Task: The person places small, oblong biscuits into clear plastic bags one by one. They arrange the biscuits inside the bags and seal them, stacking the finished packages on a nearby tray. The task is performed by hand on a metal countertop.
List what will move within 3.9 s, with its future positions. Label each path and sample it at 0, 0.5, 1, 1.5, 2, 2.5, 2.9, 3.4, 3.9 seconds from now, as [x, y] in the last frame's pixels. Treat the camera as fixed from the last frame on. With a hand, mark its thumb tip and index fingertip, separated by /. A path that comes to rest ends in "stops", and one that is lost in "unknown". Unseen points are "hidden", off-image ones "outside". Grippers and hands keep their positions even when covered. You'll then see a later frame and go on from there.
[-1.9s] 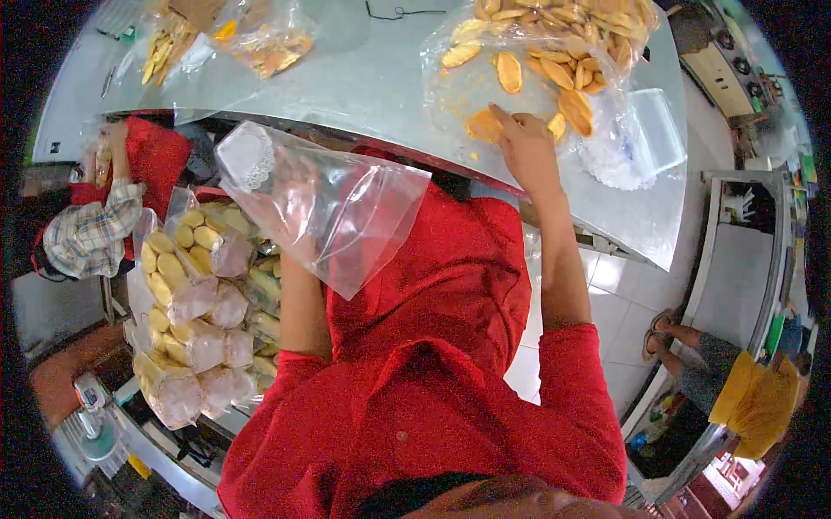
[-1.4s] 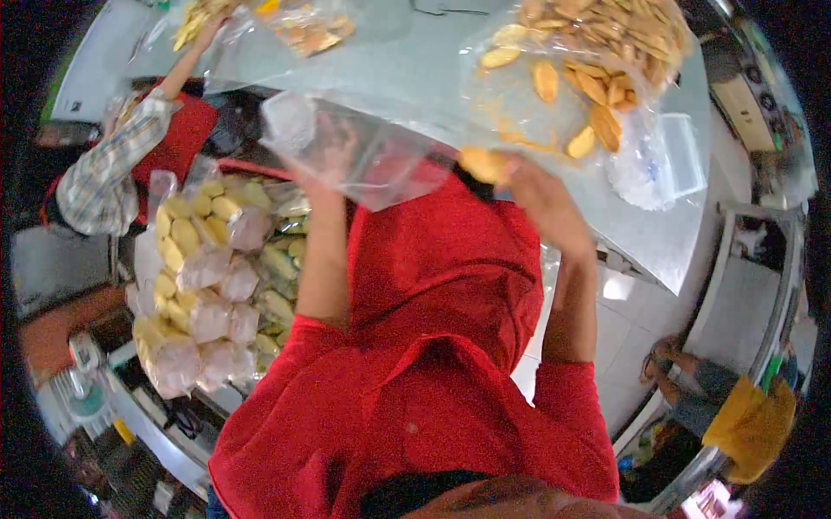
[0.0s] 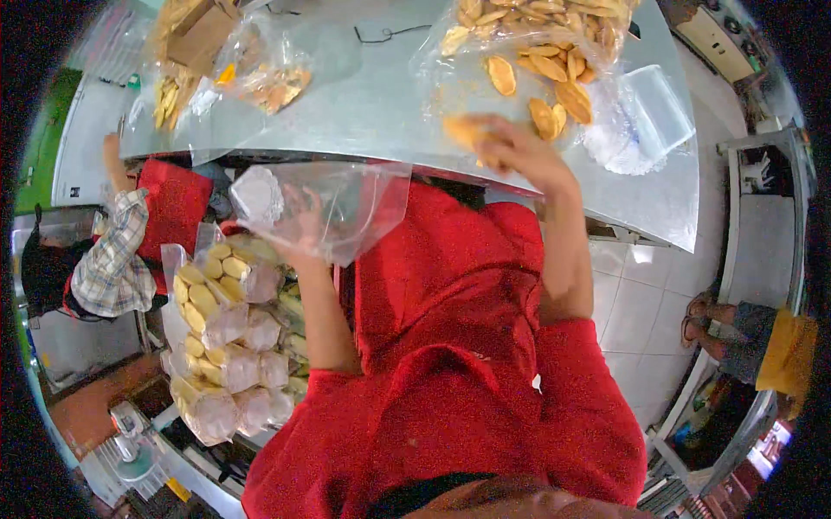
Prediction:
clear plastic bag with white doily: [322, 208] [383, 231] [404, 229] [330, 239] [348, 242] [356, 237] [354, 233] [354, 240] [369, 233]
golden oblong biscuit: [465, 130] [364, 211] [348, 171] [292, 216] [305, 219] [312, 210] [312, 208] [310, 219] [326, 207]
pale oval biscuit: hidden hidden hidden hidden hidden [559, 93] [547, 118] stops
left hand: [247, 220]/[270, 188] [296, 200]/[330, 155] [312, 186]/[340, 156] [269, 224]/[294, 194] [274, 224]/[301, 195] [274, 217]/[300, 187] [270, 214]/[294, 186] [268, 224]/[293, 191] [278, 209]/[307, 179]
right hand: [473, 152]/[464, 134] [398, 231]/[377, 202] [365, 208]/[345, 180] [539, 76]/[550, 64] [560, 71]/[570, 58] [563, 109]/[567, 101] [555, 88]/[562, 77] [569, 86]/[576, 68] [591, 114]/[592, 96]

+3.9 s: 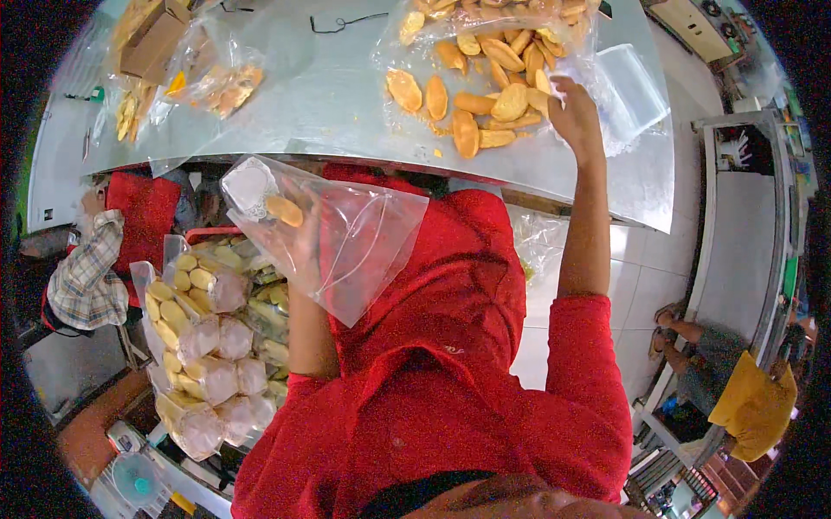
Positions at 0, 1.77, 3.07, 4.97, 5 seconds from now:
clear plastic bag with white doily: [330, 234] [338, 227] [389, 233] [338, 221] [341, 221]
golden oblong biscuit: [284, 210] [293, 181] [355, 166] [285, 167] [289, 167]
yellow oblong biscuit: hidden [326, 238] [326, 182] [277, 192] [278, 192]
left hand: [237, 218]/[264, 183] [316, 178]/[286, 156] [312, 187]/[348, 156] [251, 211]/[281, 157] [255, 209]/[286, 156]
right hand: [557, 96]/[558, 77] [360, 247]/[335, 224] [345, 223]/[332, 196] [312, 207]/[290, 177] [307, 208]/[285, 178]

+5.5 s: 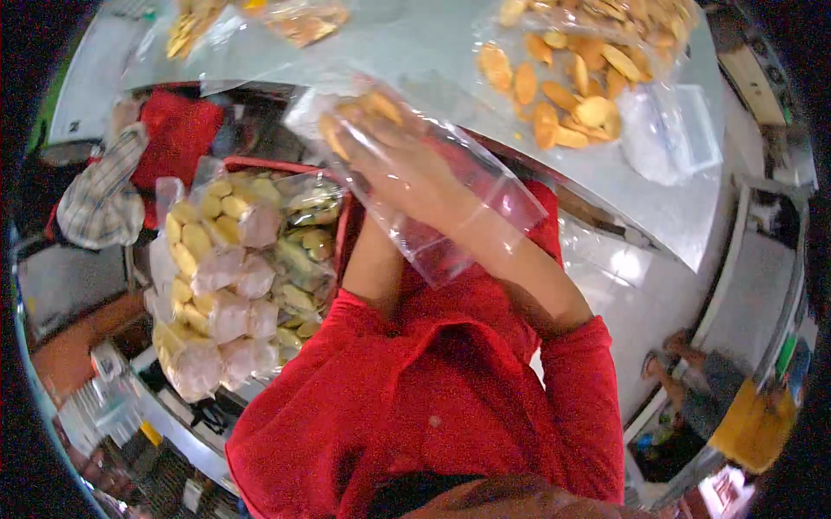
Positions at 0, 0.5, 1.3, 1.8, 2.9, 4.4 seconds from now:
clear plastic bag with white doily: [413, 175] [363, 174] [409, 158] [428, 170] [437, 170] [379, 200]
orange-brown oblong biscuit: [544, 125] [545, 128] [381, 141] [369, 119] hidden [333, 157]
golden oblong biscuit: [384, 106] [321, 129] [372, 99] [387, 101] hidden [349, 145]
yellow oblong biscuit: [338, 134] [299, 151] [345, 127] [362, 137] hidden [319, 171]
left hand: [348, 139]/[381, 102] [276, 160]/[298, 117] [322, 133]/[355, 90] [352, 129]/[373, 100] [371, 123]/[391, 98] [361, 164]/[313, 151]
right hand: [373, 169]/[345, 134] [538, 137]/[545, 121] [417, 176]/[400, 141] [391, 156]/[374, 125] [369, 131]/[358, 106] [581, 59]/[599, 54]

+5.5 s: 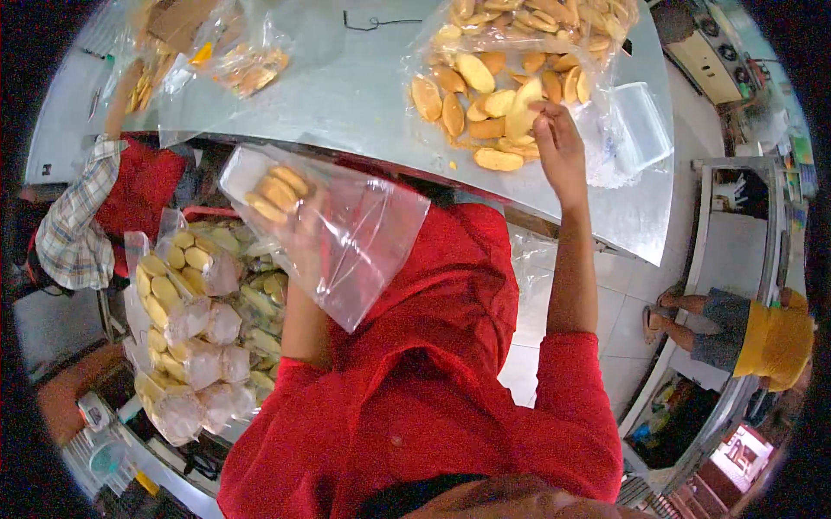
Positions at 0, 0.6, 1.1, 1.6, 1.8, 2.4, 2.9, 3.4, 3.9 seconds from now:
clear plastic bag with white doily: [327, 227] [350, 213] [397, 250] [379, 262] [381, 261] [384, 260] [363, 249] [365, 250] [373, 251]
orange-brown oblong biscuit: [278, 195] [304, 171] [347, 210] [336, 228] [334, 224] [321, 227] [312, 229] [317, 230] [329, 231]
golden oblong biscuit: [290, 180] [320, 158] [360, 202] [350, 221] [350, 220] [334, 215] [322, 212] [329, 215] [339, 216]
yellow oblong biscuit: [265, 209] [286, 184] hidden hidden hidden hidden hidden hidden hidden
long pale yellow biscuit: [523, 109] [309, 210] [336, 228] [313, 254] [312, 253] [325, 248] [299, 249] [302, 251] [312, 250]
left hand: [283, 193]/[262, 179] [263, 189]/[289, 151] [328, 231]/[313, 202] [313, 247]/[298, 215] [315, 245]/[296, 216] [319, 240]/[298, 219] [276, 237]/[295, 225] [281, 234]/[300, 223] [293, 234]/[311, 222]
right hand: [529, 116]/[536, 104] [358, 236]/[325, 203] [364, 245]/[346, 215] [337, 277]/[323, 253] [339, 273]/[324, 251] [328, 252]/[311, 220] [480, 133]/[484, 136] [465, 75]/[469, 65] [517, 55]/[534, 57]

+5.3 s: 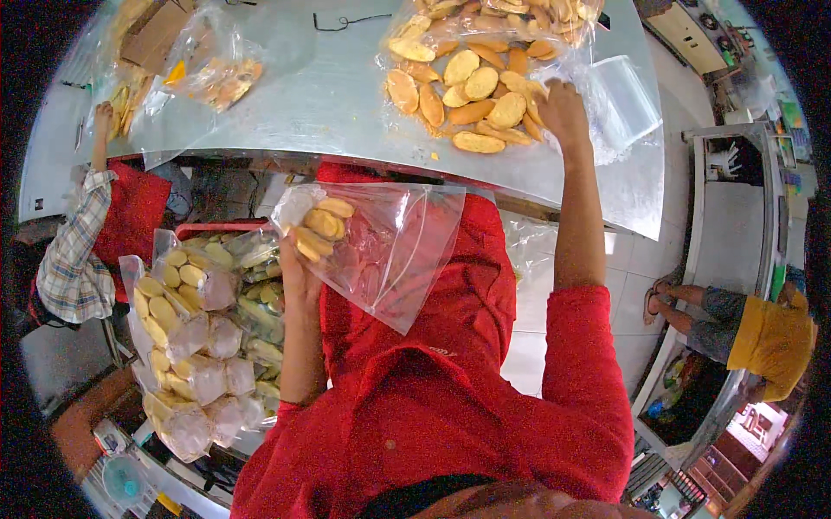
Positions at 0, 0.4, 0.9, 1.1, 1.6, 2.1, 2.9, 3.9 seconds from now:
clear plastic bag with white doily: [377, 247] [372, 246] [365, 226] [367, 225] [408, 247] [413, 264] [389, 268] [368, 242]
orange-brown oblong biscuit: [323, 223] [321, 227] [320, 216] [327, 211] [351, 213] hidden hidden hidden
golden oblong biscuit: [335, 208] [331, 210] [329, 200] [337, 197] [370, 202] [361, 213] [350, 229] [330, 213]
long pale yellow biscuit: [310, 244] [306, 247] [307, 237] [316, 232] [353, 242] [369, 271] hidden hidden
wide pale yellow biscuit: hidden hidden [500, 117] [445, 244] [388, 228] [363, 239] [307, 250] [296, 247]
left hand: [286, 229]/[305, 219] [286, 237]/[301, 219] [284, 223]/[306, 208] [290, 221]/[312, 203] [351, 232]/[307, 212] [364, 253]/[331, 223] [322, 243]/[298, 231] [298, 234]/[288, 227]
right hand: [537, 89]/[548, 83] [528, 41]/[537, 29] [521, 137]/[505, 125] [472, 243]/[444, 223] [403, 241]/[395, 214] [381, 253]/[375, 237] [386, 294]/[366, 270] [452, 253]/[429, 230]

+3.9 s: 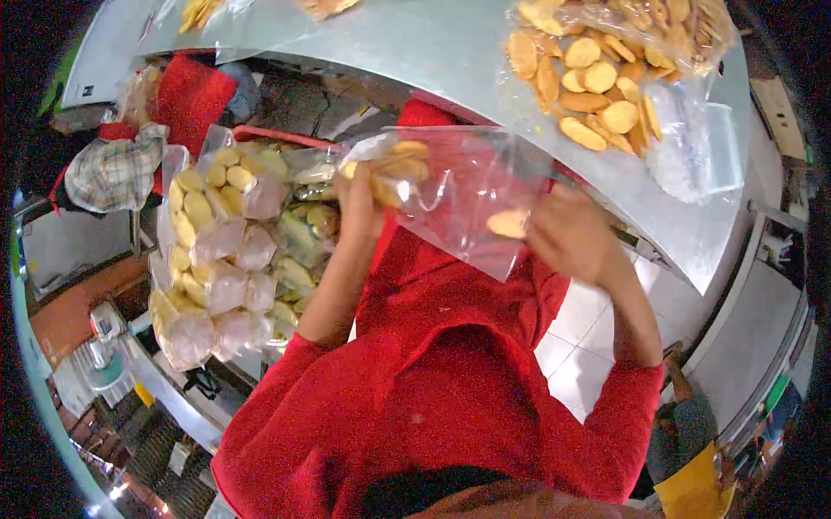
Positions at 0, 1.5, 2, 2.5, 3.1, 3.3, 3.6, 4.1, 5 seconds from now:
clear plastic bag with white doily: [441, 192] [473, 235] [467, 235] [467, 231] [426, 200] [410, 182] [429, 192] [428, 179] [486, 234]
golden oblong biscuit: [410, 151] [452, 187] [442, 180] [435, 176] [383, 158] [369, 152] [387, 157] [383, 150] [471, 180]
wide pale yellow biscuit: [364, 175] [403, 203] [395, 200] [392, 195] [335, 172] [318, 174] [336, 176] [334, 176] [420, 204]
light golden oblong biscuit: [510, 223] [431, 203] hidden hidden hidden hidden hidden hidden hidden
pale yellow oblong biscuit: hidden hidden hidden hidden hidden hidden hidden [633, 90] [447, 191]
left hand: [371, 162]/[360, 152] [422, 198]/[386, 173] [413, 194]/[373, 170] [407, 190]/[367, 170] [350, 162]/[321, 156] [335, 163]/[307, 163] [351, 169]/[321, 167] [346, 164]/[319, 164] [439, 205]/[404, 175]
right hand: [533, 232]/[517, 201] [434, 216]/[419, 204] [412, 210]/[413, 176] [394, 217]/[394, 176] [453, 238]/[428, 222] [594, 110]/[593, 115] [603, 58]/[631, 66] [647, 99]/[638, 78] [466, 210]/[452, 189]

